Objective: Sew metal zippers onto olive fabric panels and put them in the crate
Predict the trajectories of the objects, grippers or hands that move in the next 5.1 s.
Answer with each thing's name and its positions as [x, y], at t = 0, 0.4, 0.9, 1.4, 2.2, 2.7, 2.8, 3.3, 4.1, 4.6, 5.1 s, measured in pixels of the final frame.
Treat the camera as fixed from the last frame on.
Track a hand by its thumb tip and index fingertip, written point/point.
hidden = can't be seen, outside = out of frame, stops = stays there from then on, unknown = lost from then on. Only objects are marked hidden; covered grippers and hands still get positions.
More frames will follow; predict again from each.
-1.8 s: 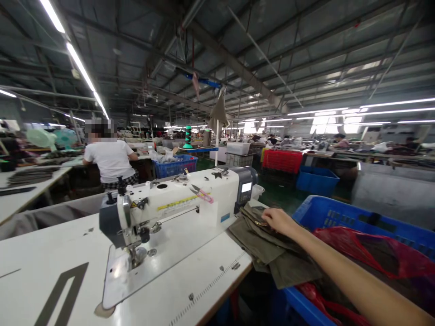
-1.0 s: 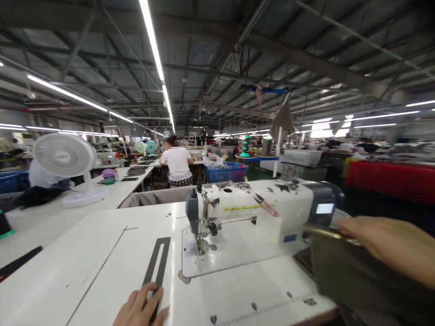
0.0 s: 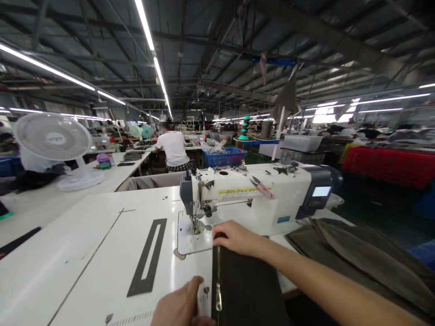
olive fabric panel with metal zipper: [246, 288] [235, 278] [235, 272] [235, 267] [226, 254] [230, 259] [231, 260] [232, 262] [234, 261] [235, 254] [234, 258]
slotted olive zipper frame strip: [149, 254] [149, 254] [149, 254] [149, 254] [150, 268] [161, 308] [169, 292] [168, 292] [206, 283] [196, 276] [194, 277]
right hand: [213, 241]/[212, 242] [238, 235]/[244, 242] [235, 226]/[240, 234] [237, 233]/[241, 222] [215, 267]/[207, 281] [216, 268]/[205, 254] unknown

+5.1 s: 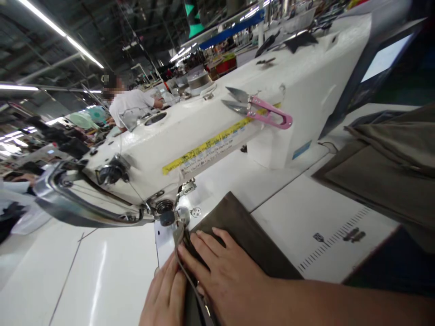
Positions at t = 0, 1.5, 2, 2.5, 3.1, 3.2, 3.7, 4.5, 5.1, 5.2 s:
olive fabric panel with metal zipper: [241, 249] [220, 232] [224, 231] [214, 234] [211, 237] [211, 234] [206, 218] [207, 216] [202, 225] [201, 229]
slotted olive zipper frame strip: [197, 290] [193, 267] [196, 270] [185, 261] [181, 256] [180, 253] [177, 235] [180, 241] [178, 234] [177, 236]
left hand: [182, 296]/[189, 263] [176, 256]/[186, 241] [176, 247]/[184, 235] [172, 262]/[183, 245] [177, 266]/[186, 253] [177, 261]/[185, 251] [173, 249]/[181, 235] [170, 265]/[171, 267] [177, 272]/[185, 278] [176, 271]/[186, 274]
right hand: [190, 287]/[179, 248] [201, 260]/[175, 241] [194, 257]/[177, 235] [196, 309]/[195, 302] [200, 304]/[191, 303] [198, 299]/[190, 296] [186, 270]/[181, 274] [179, 220]/[183, 230] [184, 221]/[187, 227] [184, 221]/[188, 227]

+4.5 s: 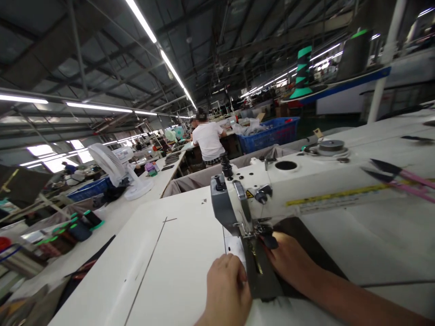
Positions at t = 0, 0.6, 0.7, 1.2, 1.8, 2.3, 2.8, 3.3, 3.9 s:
olive fabric panel with metal zipper: [294, 254] [289, 259] [287, 263] [292, 252] [290, 261] [290, 260] [289, 251] [285, 240] [284, 238]
slotted olive zipper frame strip: [258, 263] [259, 255] [258, 256] [258, 249] [256, 261] [258, 261] [259, 252] [254, 246] [252, 244]
left hand: [246, 280]/[247, 282] [264, 291]/[266, 303] [263, 288]/[268, 300] [261, 292]/[270, 294] [259, 314]/[253, 298] [256, 299]/[266, 291] [254, 274]/[261, 269] [250, 260]/[255, 259] [248, 254]/[255, 255]
right hand: [261, 242]/[260, 253] [262, 245]/[265, 253] [262, 245]/[265, 254] [265, 235]/[268, 238] [275, 270]/[269, 266] [280, 318]/[264, 306] [272, 290]/[263, 286] [267, 266]/[258, 257] [264, 250]/[255, 252]

